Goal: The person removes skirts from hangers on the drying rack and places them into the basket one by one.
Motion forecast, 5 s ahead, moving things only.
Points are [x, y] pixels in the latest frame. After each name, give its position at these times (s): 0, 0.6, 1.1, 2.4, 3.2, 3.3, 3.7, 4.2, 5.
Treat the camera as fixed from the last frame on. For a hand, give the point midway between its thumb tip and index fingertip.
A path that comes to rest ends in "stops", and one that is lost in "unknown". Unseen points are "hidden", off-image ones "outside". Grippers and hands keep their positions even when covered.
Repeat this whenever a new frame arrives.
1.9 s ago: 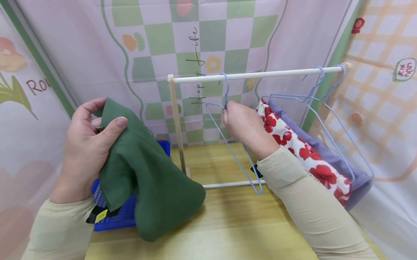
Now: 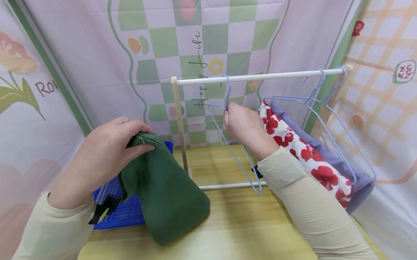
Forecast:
dark green skirt: [166, 188] [168, 188] [170, 182] [166, 175] [148, 182] [147, 180] [140, 155] [113, 145] [141, 129]
left hand: [162, 143] [158, 136] [154, 127] [156, 110] [144, 110] [142, 110] [118, 100] [90, 82] [116, 71]

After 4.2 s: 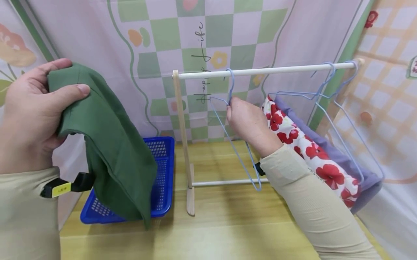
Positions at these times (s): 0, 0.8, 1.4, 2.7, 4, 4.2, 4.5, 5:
dark green skirt: [113, 141] [141, 125] [152, 120] [134, 160] [131, 179] [130, 179] [132, 180] [139, 182]
left hand: [87, 75] [115, 64] [136, 57] [93, 126] [103, 145] [103, 144] [110, 146] [131, 148]

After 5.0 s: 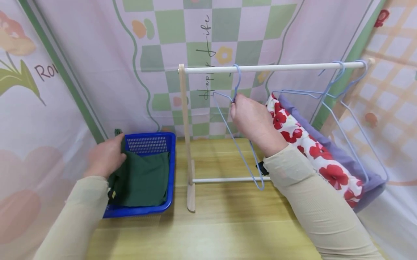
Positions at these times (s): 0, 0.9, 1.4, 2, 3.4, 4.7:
dark green skirt: [140, 178] [153, 177] [155, 180] [154, 181] [133, 170] [133, 170]
left hand: [133, 143] [161, 154] [167, 157] [171, 160] [176, 151] [198, 120]

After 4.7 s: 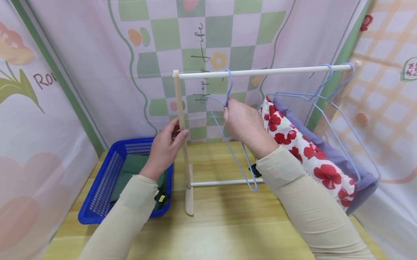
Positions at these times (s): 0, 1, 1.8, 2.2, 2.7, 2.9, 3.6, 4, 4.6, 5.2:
light blue wire hanger: [233, 142] [224, 142] [211, 142] [208, 143] [212, 143] [212, 143] [203, 139] stops
light blue wire hanger: [319, 111] [319, 111] [319, 111] [319, 111] [319, 111] [319, 111] [319, 111] [319, 111] [319, 111] [315, 98]
right hand: [236, 110] [223, 112] [215, 120] [208, 114] [208, 112] [210, 112] [224, 97] [265, 88] [314, 89] [328, 107]

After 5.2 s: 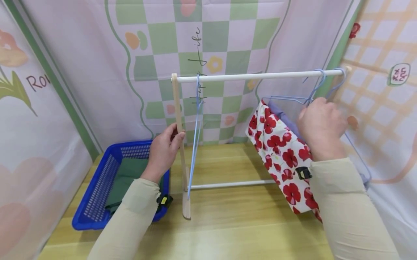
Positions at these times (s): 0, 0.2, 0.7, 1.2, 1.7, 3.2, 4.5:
white skirt with red flowers: [283, 157] [284, 157] [282, 158] [276, 156] [271, 155] [263, 156] [250, 161]
light blue wire hanger: [309, 101] [308, 102] [305, 102] [298, 103] [292, 105] [279, 113] [261, 117]
right hand: [321, 110] [320, 114] [318, 114] [312, 114] [308, 114] [289, 106] [266, 109]

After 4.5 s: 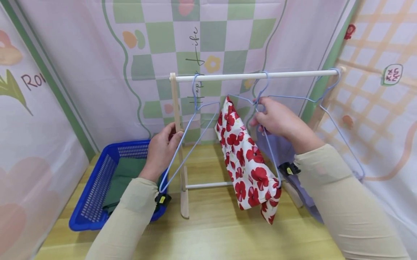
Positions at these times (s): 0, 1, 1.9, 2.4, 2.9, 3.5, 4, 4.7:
white skirt with red flowers: [247, 159] [237, 162] [235, 166] [232, 167] [234, 170] [232, 170] [236, 170] [228, 171]
light blue wire hanger: [258, 116] [244, 118] [239, 120] [235, 122] [235, 122] [235, 122] [236, 122] [229, 122]
right hand: [263, 108] [249, 109] [244, 110] [241, 112] [243, 112] [244, 113] [246, 115] [239, 115]

